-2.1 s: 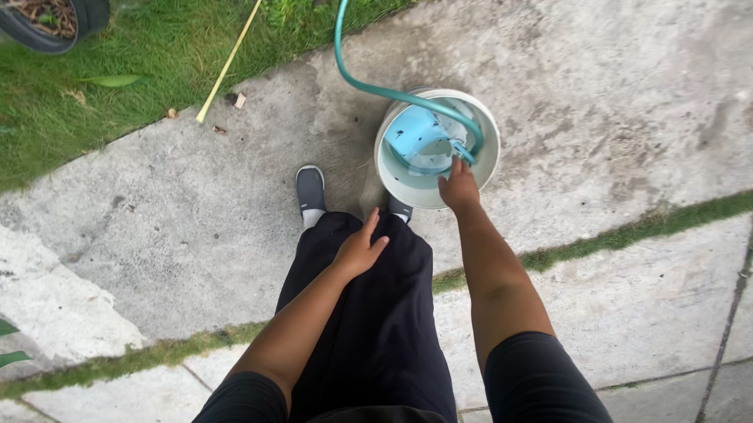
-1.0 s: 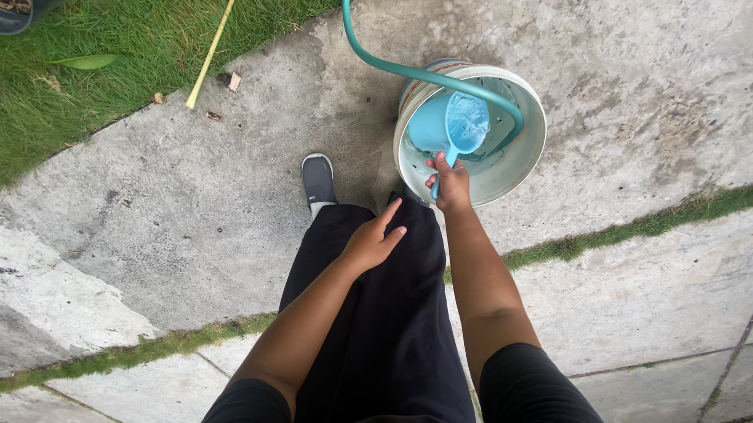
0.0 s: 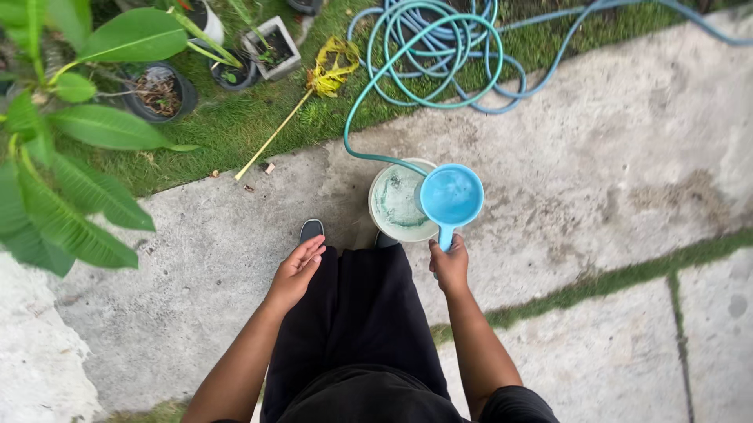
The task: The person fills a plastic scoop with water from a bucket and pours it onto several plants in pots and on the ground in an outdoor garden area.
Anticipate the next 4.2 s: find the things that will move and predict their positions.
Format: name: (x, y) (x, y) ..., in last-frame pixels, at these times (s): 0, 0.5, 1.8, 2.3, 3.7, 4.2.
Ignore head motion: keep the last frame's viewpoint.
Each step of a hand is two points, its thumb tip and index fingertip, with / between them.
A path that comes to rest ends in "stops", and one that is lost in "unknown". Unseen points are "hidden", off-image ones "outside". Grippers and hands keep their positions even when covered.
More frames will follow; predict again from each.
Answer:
light blue plastic water scoop: (451, 197) (419, 203) (38, 399) outside (5, 129) (51, 109)
left hand: (318, 257)/(322, 238) (239, 346)/(242, 320) outside outside outside outside
right hand: (432, 240)/(438, 240) (424, 262)/(430, 257) outside (48, 384)/(50, 372) (1, 167)/(19, 171) (45, 140)/(65, 149)

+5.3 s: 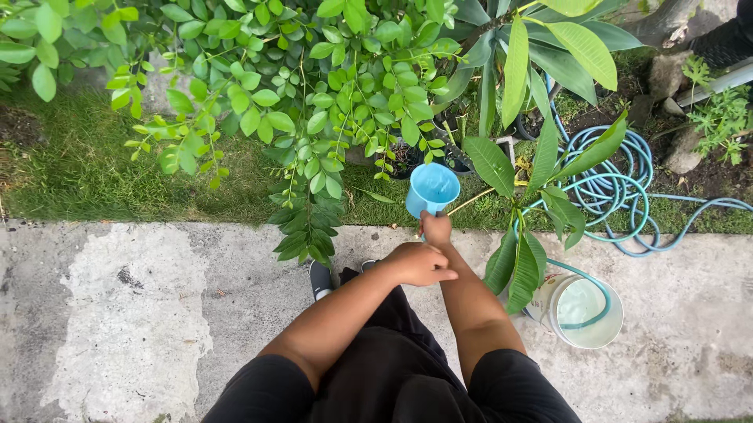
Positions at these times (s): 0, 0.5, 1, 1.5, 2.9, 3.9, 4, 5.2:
light blue plastic water scoop: (432, 190) (429, 205) (415, 139) (436, 177) (446, 200) (453, 235) (448, 229) (572, 405)
left hand: (451, 277)/(432, 277) (319, 262)/(320, 262) (313, 269)/(312, 266) (311, 265)/(312, 263) (298, 268)/(305, 269) (303, 259)/(309, 258) (302, 258)/(309, 257) (357, 304)/(361, 306)
right hand: (424, 212)/(424, 213) (421, 220)/(422, 223) (408, 156)/(408, 159) (431, 198)/(433, 198) (445, 218)/(443, 220) (448, 263)/(446, 264) (445, 261)/(443, 261) outside

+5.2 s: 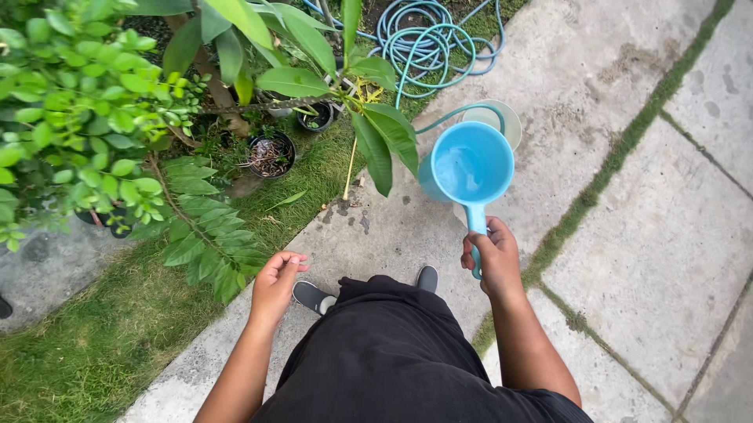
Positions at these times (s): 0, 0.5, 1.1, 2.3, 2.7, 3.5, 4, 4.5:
light blue plastic water scoop: (468, 165) (572, 201) (590, 172) outside outside outside (411, 3) (397, 34)
left hand: (295, 259)/(301, 258) (450, 245)/(452, 246) (476, 202)/(475, 203) (413, 54)/(414, 54) (427, 73)/(427, 71) (432, 111)/(433, 106) (422, 94)/(424, 90) (420, 94)/(422, 89)
right hand: (472, 234)/(472, 225) (583, 262)/(575, 253) (590, 216)/(587, 215) (449, 21)/(452, 20) (407, 20)/(411, 14) (394, 7)/(398, 2) (423, 8)/(426, 13) (398, 45)/(411, 49)

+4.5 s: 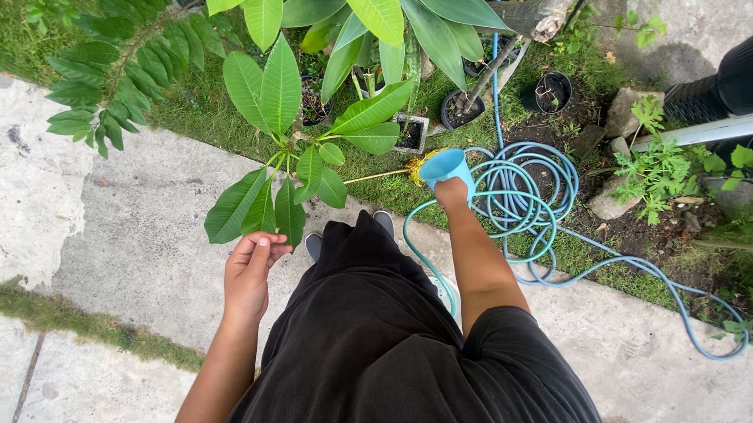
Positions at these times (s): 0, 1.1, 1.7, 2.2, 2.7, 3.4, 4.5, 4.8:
light blue plastic water scoop: (447, 174) (487, 217) (528, 139) (499, 217) (487, 228) (551, 105) (517, 119) (528, 139)
left hand: (264, 240)/(276, 239) (283, 217)/(295, 217) (285, 222)/(296, 221) (280, 225)/(291, 223) (280, 223)/(291, 221) (273, 227)/(283, 224) (340, 223)/(348, 215) (355, 221)/(363, 213)
right hand: (436, 180)/(440, 196) (492, 206)/(488, 205) (521, 157)/(519, 163) (502, 224)/(496, 232) (493, 221)/(490, 221) (543, 132)/(537, 138) (508, 147)/(505, 151) (520, 173)/(517, 177)

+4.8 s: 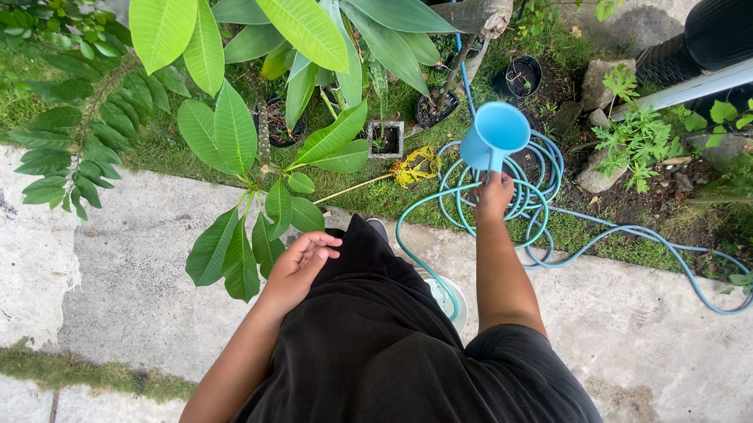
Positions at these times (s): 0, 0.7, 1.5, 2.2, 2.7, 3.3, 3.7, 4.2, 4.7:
light blue plastic water scoop: (495, 135) (447, 207) (450, 202) (424, 154) (462, 220) (580, 192) (514, 255) (473, 331) (434, 373)
left hand: (326, 253)/(333, 242) (316, 247)/(325, 241) (293, 262)/(304, 256) (300, 260)/(307, 251) (289, 256)/(301, 250) (327, 228)/(338, 225) (343, 225)/(353, 224) (296, 253)/(307, 257) (319, 303)/(325, 310)
right hand: (493, 170)/(491, 173) (423, 202)/(425, 210) (458, 215)/(456, 221) (411, 163)/(424, 165) (457, 231)/(469, 237) (573, 197)/(567, 202) (510, 264)/(505, 272) (470, 340)/(465, 341) (445, 401)/(431, 400)

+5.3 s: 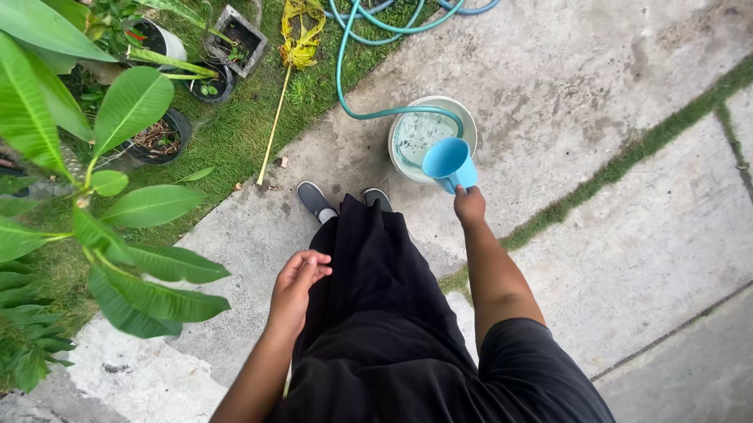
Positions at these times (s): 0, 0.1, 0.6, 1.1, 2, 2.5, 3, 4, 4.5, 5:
light blue plastic water scoop: (449, 163) (444, 156) (439, 144) (425, 127) (544, 306) (603, 403) (670, 376) outside outside outside
left hand: (313, 259)/(324, 257) (328, 263)/(339, 262) (327, 284)/(334, 286) (322, 288)/(330, 288) (332, 372)/(344, 367) outside outside outside outside outside
right hand: (461, 184)/(463, 193) (451, 177)/(460, 180) (427, 171)/(433, 167) (426, 152)/(429, 156) (515, 343)/(522, 345) outside (625, 410)/(629, 412) outside outside outside

